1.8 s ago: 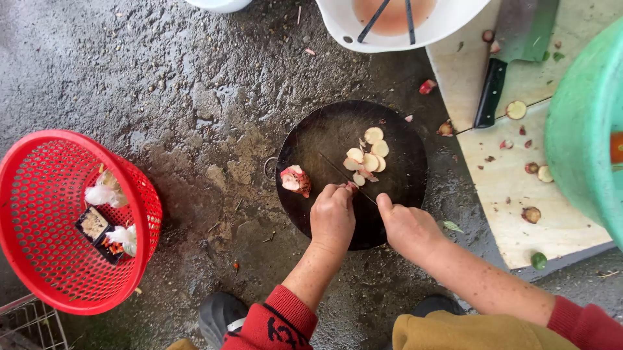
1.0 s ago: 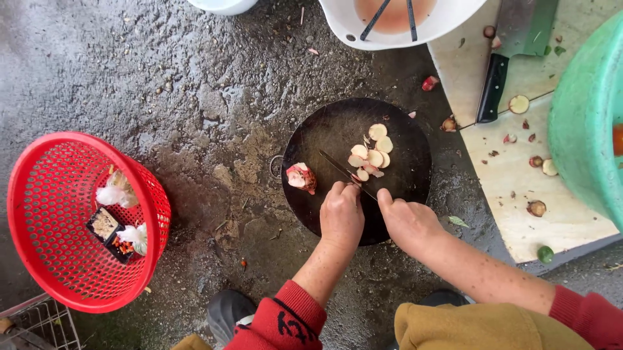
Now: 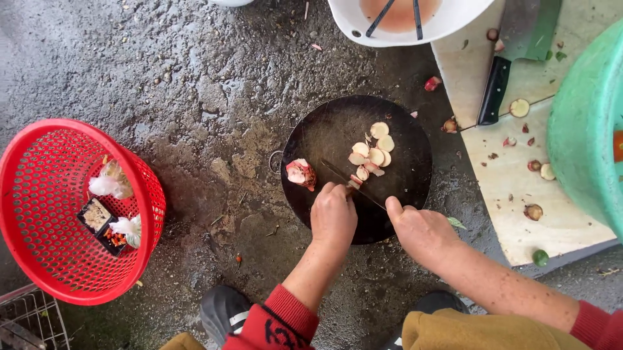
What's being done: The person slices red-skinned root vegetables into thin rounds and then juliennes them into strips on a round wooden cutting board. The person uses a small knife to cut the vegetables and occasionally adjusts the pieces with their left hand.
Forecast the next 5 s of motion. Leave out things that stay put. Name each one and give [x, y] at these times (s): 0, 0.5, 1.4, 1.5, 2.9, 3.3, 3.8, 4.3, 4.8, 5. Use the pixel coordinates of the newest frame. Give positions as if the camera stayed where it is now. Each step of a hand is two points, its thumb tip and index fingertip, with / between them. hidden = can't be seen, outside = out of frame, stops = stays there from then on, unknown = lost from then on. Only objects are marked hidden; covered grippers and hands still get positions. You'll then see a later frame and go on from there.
dark-bladed knife: [366, 194] [379, 201] [372, 182] [371, 191] [376, 206] [369, 193] [376, 195] [373, 191] stops
left hand: [348, 199]/[347, 199] [368, 134]/[366, 114] [345, 203]/[341, 196] [352, 196]/[346, 191] [363, 144]/[357, 118] [355, 191]/[343, 176] [354, 190]/[347, 187] stops
right hand: [408, 221]/[397, 211] [407, 224]/[397, 205] [395, 216]/[395, 202] [397, 219]/[392, 208] [405, 226]/[393, 212] [397, 221]/[394, 212] [398, 217]/[399, 210] stops

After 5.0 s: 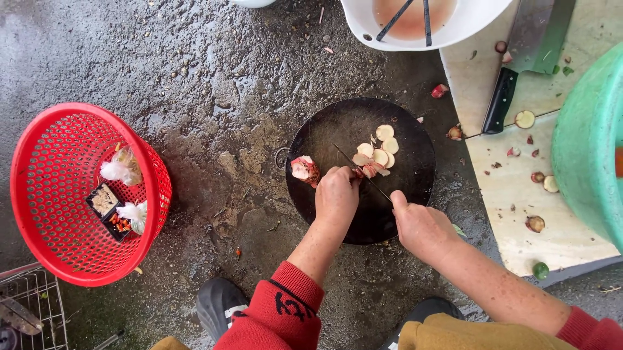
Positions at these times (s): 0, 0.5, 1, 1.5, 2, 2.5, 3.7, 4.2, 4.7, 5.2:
dark-bladed knife: [374, 185] [378, 189] [375, 185] [375, 184] [372, 184] [378, 195] [370, 185] [371, 190] [380, 184] [337, 186]
large red-skinned root chunk: [305, 170] [305, 170] [305, 170] [305, 170] [305, 170] [305, 170] [301, 165] [321, 172] [319, 161] [321, 154]
left hand: [357, 183]/[353, 181] [361, 105]/[356, 86] [351, 173]/[344, 161] [359, 183]/[354, 178] [357, 182]/[353, 179] [360, 126]/[354, 105] [320, 171]/[291, 156] [332, 191]/[320, 163] [326, 170]/[316, 153] [321, 157]/[321, 152]
right hand: [397, 212]/[398, 210] [393, 215]/[397, 205] [397, 210]/[397, 203] [394, 212]/[397, 208] [394, 214]/[396, 209] [394, 217]/[393, 205] [392, 219]/[392, 205] [395, 223]/[393, 210] [410, 219]/[406, 216] [347, 221]/[347, 206]

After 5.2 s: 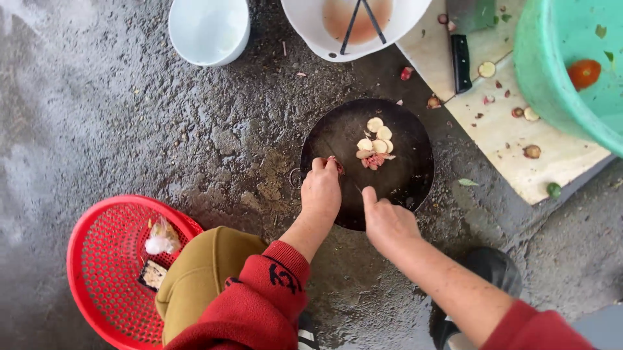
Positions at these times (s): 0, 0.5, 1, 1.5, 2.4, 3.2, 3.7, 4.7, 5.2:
dark-bladed knife: [357, 188] [343, 182] [339, 176] [345, 181] [343, 181] [343, 183] [337, 167] [338, 179] [338, 179]
right hand: [376, 213]/[372, 201] [368, 221]/[364, 203] [355, 207]/[354, 186] [366, 222]/[363, 209] [361, 222]/[358, 208] [360, 220]/[358, 205] [345, 200]/[351, 183] [350, 211]/[352, 191] [350, 200]/[355, 193]

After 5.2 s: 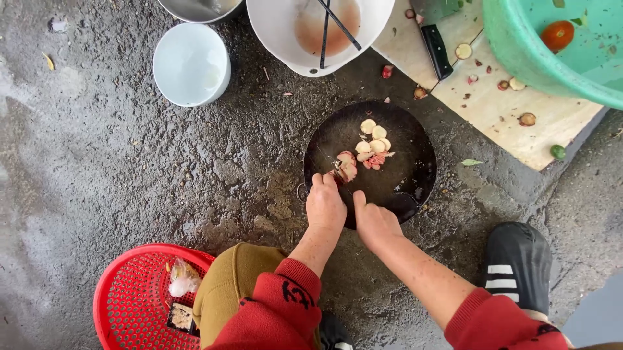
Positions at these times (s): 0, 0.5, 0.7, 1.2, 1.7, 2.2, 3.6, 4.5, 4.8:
dark-bladed knife: [344, 190] [345, 189] [346, 192] [348, 198] [345, 198] [349, 196] [345, 202] [352, 200] [358, 196]
large red-skinned root chunk: [330, 178] [333, 176] [333, 179] [330, 181] [330, 181] [329, 181] [330, 181] [334, 191] [332, 189]
left hand: [332, 191]/[330, 184] [332, 191]/[331, 183] [335, 192]/[333, 183] [332, 193]/[332, 187] [330, 194]/[331, 186] [331, 194]/[330, 187] [329, 195]/[329, 190] [334, 130]/[322, 110] [348, 135]/[347, 118]
right hand: [359, 208]/[363, 199] [359, 212]/[360, 200] [356, 214]/[359, 203] [366, 229]/[362, 211] [359, 228]/[358, 211] [363, 221]/[360, 207] [363, 231]/[358, 213] [368, 230]/[365, 200] [371, 224]/[369, 197]

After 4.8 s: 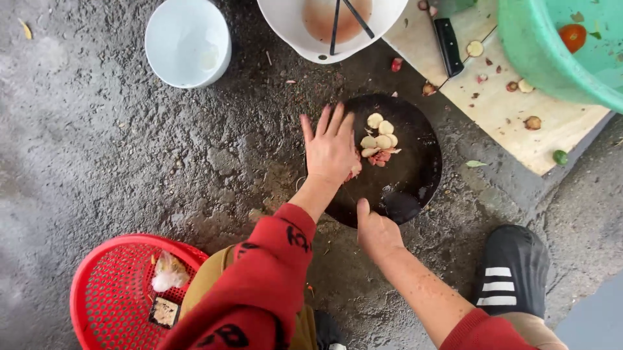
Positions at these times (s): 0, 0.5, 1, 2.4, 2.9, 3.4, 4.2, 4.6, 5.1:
dark-bladed knife: [354, 196] [348, 199] [342, 199] [333, 195] [345, 203] [344, 204] [356, 199] [468, 177] [425, 144]
pile of pale round root slices: [379, 137] [379, 137] [379, 137] [379, 137] [379, 137] [379, 137] [379, 137] [379, 137] [371, 148]
left hand: [351, 132]/[351, 113] [372, 132]/[373, 109] [316, 183]/[309, 168] [327, 201]/[319, 187] [327, 202]/[317, 193] [329, 208]/[320, 190] [332, 202]/[322, 194] [356, 188]/[345, 174] [383, 174]/[362, 149]
right hand: [367, 226]/[366, 198] [361, 231]/[358, 203] [359, 236]/[356, 204] [345, 196]/[347, 225] [365, 235]/[357, 214] [358, 231]/[358, 220] [372, 228]/[372, 216] [509, 207]/[516, 201] [452, 168]/[447, 158]

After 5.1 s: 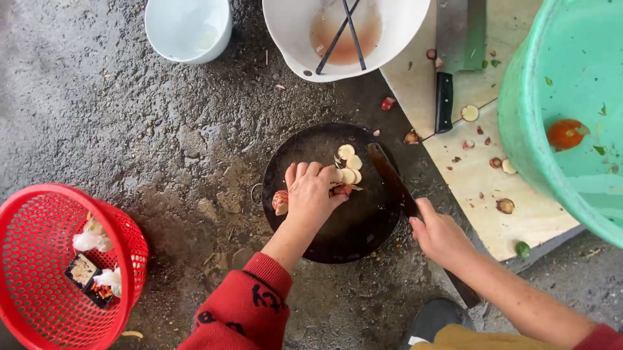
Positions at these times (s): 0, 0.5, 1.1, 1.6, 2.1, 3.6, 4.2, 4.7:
dark-bladed knife: [397, 187] [400, 181] [395, 181] [395, 181] [395, 184] [377, 179] stops
pile of pale round root slices: [347, 170] [357, 162] [361, 180] [362, 174] [365, 170] [360, 159] stops
left hand: [344, 202]/[333, 168] [362, 172]/[345, 144] [369, 211]/[351, 168] [354, 177]/[348, 165] [370, 175]/[362, 176] [361, 167]/[361, 165] [360, 171]/[360, 170] [357, 171]/[356, 165]
right hand: [413, 220]/[415, 208] [419, 214]/[414, 207] [416, 213]/[410, 203] [416, 216]/[410, 206] [415, 220]/[409, 209] [405, 220]/[400, 210] [398, 217]/[395, 211] [394, 207]/[394, 209]

